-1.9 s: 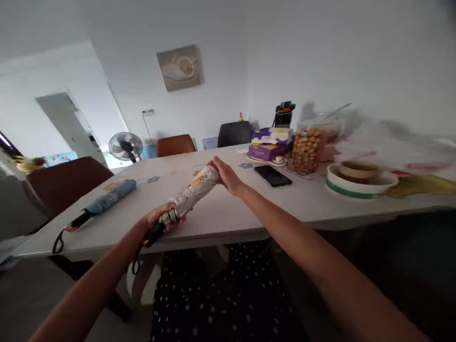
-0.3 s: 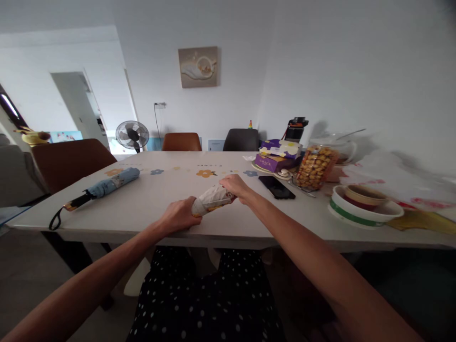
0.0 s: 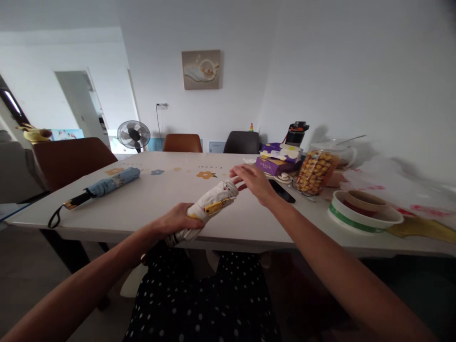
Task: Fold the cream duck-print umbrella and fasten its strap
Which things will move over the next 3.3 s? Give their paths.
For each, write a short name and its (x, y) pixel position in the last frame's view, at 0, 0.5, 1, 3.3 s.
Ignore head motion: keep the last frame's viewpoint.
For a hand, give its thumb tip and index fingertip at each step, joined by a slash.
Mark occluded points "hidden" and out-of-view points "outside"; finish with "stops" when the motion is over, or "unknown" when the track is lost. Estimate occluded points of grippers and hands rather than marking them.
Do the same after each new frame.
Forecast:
cream duck-print umbrella: (202, 211) (197, 221) (203, 228) (200, 191)
left hand: (203, 225)/(206, 216) (198, 225)/(209, 228) (206, 222)/(222, 234) (198, 179)/(205, 179)
right hand: (234, 168)/(230, 174) (221, 192)/(218, 180) (223, 172)/(230, 185) (223, 189)/(222, 191)

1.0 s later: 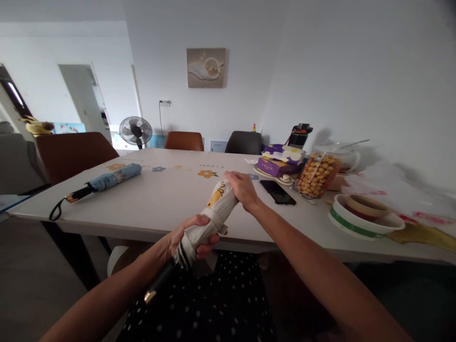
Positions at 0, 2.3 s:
cream duck-print umbrella: (204, 226) (202, 189)
left hand: (207, 221)/(223, 233) (200, 178)/(208, 177)
right hand: (226, 171)/(233, 184) (225, 188)/(224, 190)

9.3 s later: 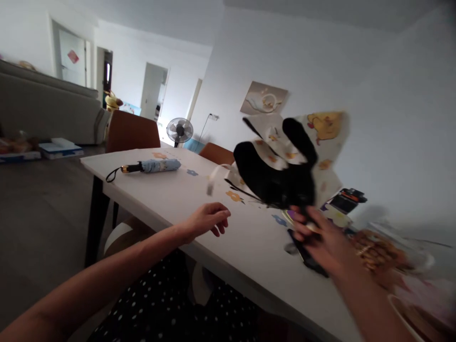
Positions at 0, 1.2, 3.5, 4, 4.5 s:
cream duck-print umbrella: (289, 166) (248, 196) (250, 196) (263, 201) (253, 196)
left hand: (231, 211)/(230, 217) (245, 205)/(242, 216) (244, 208)/(242, 215) (249, 216)/(245, 222) (241, 193)/(242, 201)
right hand: (299, 205)/(291, 204) (240, 211)/(236, 219) (251, 214)/(249, 211) unknown

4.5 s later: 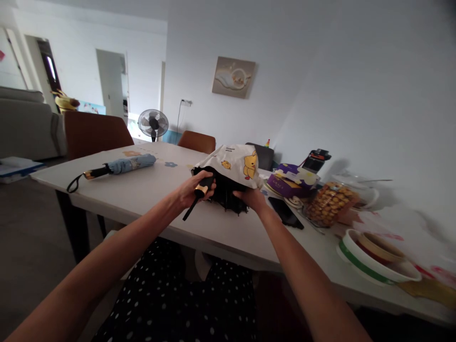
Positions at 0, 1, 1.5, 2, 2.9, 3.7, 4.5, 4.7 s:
cream duck-print umbrella: (228, 175) (230, 182) (218, 180) (232, 190) (223, 182) (234, 168) (220, 174) (220, 160)
left hand: (213, 174)/(214, 181) (225, 197)/(221, 197) (219, 196)/(216, 198) (226, 209)/(225, 203) (219, 195)/(217, 198) (210, 188)/(208, 193) (205, 189)/(205, 186) (207, 184)/(205, 182)
right hand: (234, 191)/(240, 177) (246, 163)/(244, 162) (229, 174)/(227, 159) (226, 149)/(226, 151) (226, 187)/(219, 179) (286, 109)/(281, 110) (227, 158)/(234, 136) (217, 175)/(220, 150)

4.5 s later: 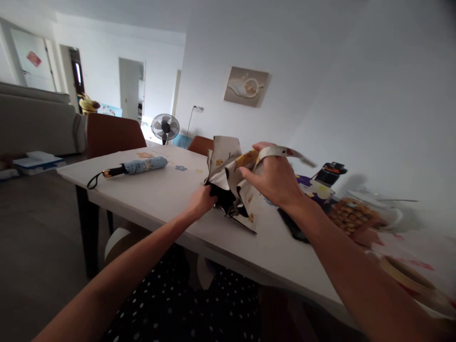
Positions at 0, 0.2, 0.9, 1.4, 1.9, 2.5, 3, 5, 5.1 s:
cream duck-print umbrella: (232, 181) (232, 168) (243, 185) (251, 193) (245, 175) (243, 197) (237, 185) (225, 190) (223, 190)
left hand: (214, 195)/(214, 192) (217, 191)/(215, 188) (229, 197)/(230, 196) (230, 201)/(231, 199) (222, 197)/(222, 194) (223, 205)/(222, 189) (226, 202)/(226, 202) (220, 200)/(222, 205) (221, 201)/(222, 207)
right hand: (242, 167)/(250, 146) (230, 183)/(234, 159) (243, 184)/(236, 182) (233, 184)/(230, 184) (284, 126)/(277, 129) (240, 161)/(237, 160) (235, 148)/(232, 142) (272, 188)/(272, 190) (268, 189)/(270, 189)

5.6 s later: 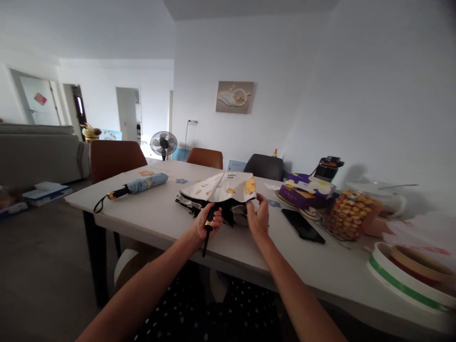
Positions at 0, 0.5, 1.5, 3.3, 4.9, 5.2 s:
cream duck-print umbrella: (220, 193) (219, 197) (221, 197) (225, 196) (229, 205) (231, 209)
left hand: (215, 205)/(219, 210) (220, 206)/(222, 215) (219, 207)/(221, 217) (216, 205)/(217, 213) (226, 214)/(228, 220) (229, 218)/(228, 222)
right hand: (250, 202)/(255, 195) (262, 200)/(267, 195) (261, 197)/(256, 197) (262, 178)/(260, 179) (262, 198)/(260, 196) (264, 198)/(261, 196)

